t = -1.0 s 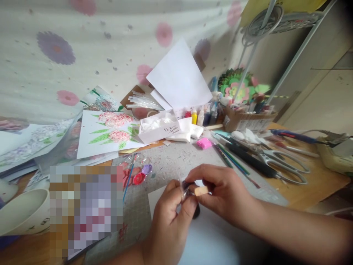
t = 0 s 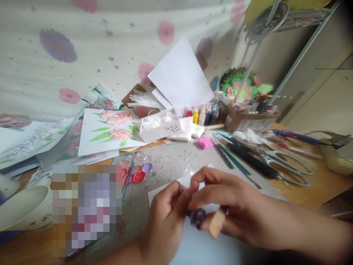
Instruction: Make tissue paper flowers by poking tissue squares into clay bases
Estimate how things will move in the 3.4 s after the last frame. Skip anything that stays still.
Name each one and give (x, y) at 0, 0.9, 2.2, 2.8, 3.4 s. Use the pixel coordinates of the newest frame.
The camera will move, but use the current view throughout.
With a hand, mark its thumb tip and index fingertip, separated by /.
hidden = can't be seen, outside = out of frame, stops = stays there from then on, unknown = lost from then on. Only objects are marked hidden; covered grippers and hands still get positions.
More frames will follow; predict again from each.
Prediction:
flat wooden stick: (217, 222) (208, 203) (210, 188) (204, 174) (205, 182)
dark purple clay lump: (197, 217) (193, 188) (198, 192) (199, 194) (202, 200)
clear plastic wrapper: (189, 177) (188, 183) (196, 198) (200, 200) (199, 203)
left hand: (191, 191)/(187, 208) (193, 194)/(198, 205) (195, 200)/(201, 210) (198, 204)/(199, 217) (198, 205)/(196, 220)
right hand: (206, 222)/(196, 217) (199, 192)/(193, 191) (199, 197)/(193, 198) (195, 198)/(198, 191) (208, 209)/(199, 193)

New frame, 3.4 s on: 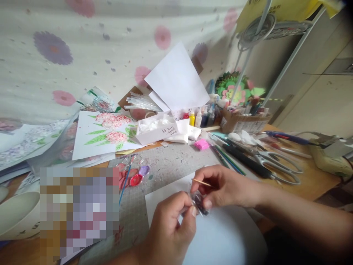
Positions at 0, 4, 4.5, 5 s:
flat wooden stick: (202, 183) (178, 126) (202, 147) (212, 191)
dark purple clay lump: (199, 201) (188, 211) stops
white box of tissue squares: (156, 128) (170, 134) (173, 142) (173, 142)
right hand: (205, 209)/(196, 195) (181, 132)/(186, 136) (198, 165)/(197, 153) (209, 192)/(200, 194)

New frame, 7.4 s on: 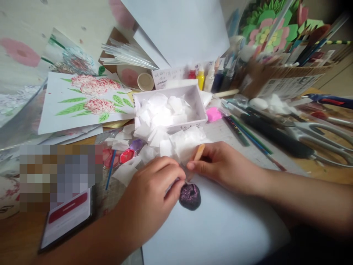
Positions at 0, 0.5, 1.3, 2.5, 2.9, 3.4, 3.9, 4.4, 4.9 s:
flat wooden stick: (196, 159) (208, 151) (193, 159) (190, 158) (187, 161) (197, 153) (226, 151) (219, 145) (238, 147)
white tissue square: hidden hidden hidden hidden hidden hidden hidden (199, 150) (205, 170)
left hand: (178, 176)/(184, 181) (169, 167)/(179, 154) (166, 177)/(170, 185) (171, 184)/(172, 194) (171, 180)/(172, 188) (170, 178)/(171, 184) (179, 181)/(189, 178) (186, 184)/(192, 185) (183, 180)/(186, 167)
right hand: (184, 169)/(193, 175) (196, 150)/(204, 160) (180, 169)/(188, 172) (176, 163)/(188, 171) (178, 169)/(190, 176) (189, 154)/(196, 163) (216, 158)/(224, 167) (210, 148)/(215, 155) (223, 151)/(229, 158)

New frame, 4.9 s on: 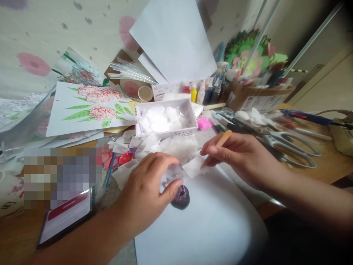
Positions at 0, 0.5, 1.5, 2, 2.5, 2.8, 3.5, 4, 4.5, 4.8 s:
flat wooden stick: (217, 147) (219, 146) (196, 168) (220, 148) (216, 158) (211, 163) (214, 166) (213, 164) (203, 170) (203, 172)
white tissue square: (194, 166) (186, 168) (185, 178) hidden hidden hidden hidden hidden hidden hidden
white tissue square: hidden hidden hidden (200, 157) (199, 167) (197, 172) (203, 186) (202, 184) (192, 190) (191, 189)
left hand: (177, 178)/(179, 166) (176, 172)/(179, 177) (176, 182)/(180, 185) (184, 197)/(191, 195) (180, 184)/(184, 186) (180, 183)/(185, 185) (202, 232)/(204, 210) (197, 221)/(202, 200) (184, 195)/(190, 198) (178, 194)/(188, 202)
right hand: (206, 150)/(212, 157) (207, 151)/(211, 156) (186, 174)/(189, 179) (208, 151)/(217, 161) (208, 162)/(212, 170) (201, 168)/(204, 175) (206, 170)/(213, 179) (204, 169)/(209, 178) (194, 177)/(198, 179) (196, 178)/(197, 182)

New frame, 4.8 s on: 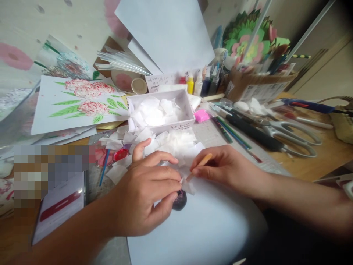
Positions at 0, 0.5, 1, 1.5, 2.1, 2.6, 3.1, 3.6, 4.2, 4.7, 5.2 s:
flat wooden stick: (200, 166) (196, 171) (216, 140) (210, 152) (204, 176) (197, 174) (202, 160) (197, 158) (215, 171) (207, 184) (206, 185)
white tissue square: hidden hidden hidden (193, 155) (187, 188) (183, 190) hidden hidden hidden hidden hidden
white tissue square: hidden hidden hidden hidden hidden hidden hidden hidden (188, 178) (187, 197) (190, 202)
left hand: (174, 190)/(184, 197) (174, 195)/(178, 202) (178, 194)/(185, 192) (177, 181)/(179, 189) (175, 182)/(181, 192) (172, 185)/(178, 193) (173, 191)/(180, 182) (164, 173)/(168, 173) (183, 191)/(183, 196) (176, 192)/(186, 195) (177, 189)/(179, 200)
right hand: (192, 173)/(194, 176) (188, 177)/(189, 181) (208, 143)/(212, 148) (203, 160)/(204, 164) (197, 180)/(202, 186) (191, 179)/(197, 185) (195, 163)/(202, 170) (191, 166)/(192, 169) (209, 176)/(211, 183) (202, 194)/(201, 198) (200, 192)/(206, 198)

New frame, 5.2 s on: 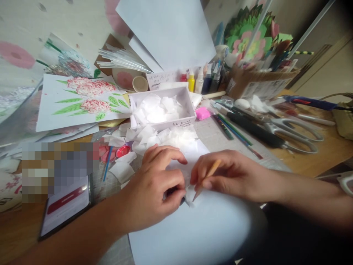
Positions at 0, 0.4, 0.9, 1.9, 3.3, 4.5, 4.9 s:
flat wooden stick: (207, 179) (201, 174) (200, 175) (207, 137) (196, 156) (176, 186) (198, 160)
white tissue square: (191, 196) (187, 195) (186, 186) hidden hidden hidden hidden
white tissue square: hidden hidden hidden hidden (175, 186) (162, 178) (165, 178)
left hand: (179, 184)/(181, 194) (177, 180)/(179, 192) (176, 181)/(179, 190) (169, 181)/(180, 183) (162, 157)/(162, 159) (147, 166)/(154, 166) (147, 164)/(155, 167)
right hand: (202, 185)/(208, 191) (197, 179)/(202, 185) (193, 185)/(196, 188) (200, 138)/(203, 144) (190, 156)/(196, 165) (182, 196)/(174, 203) (189, 167)/(184, 169)

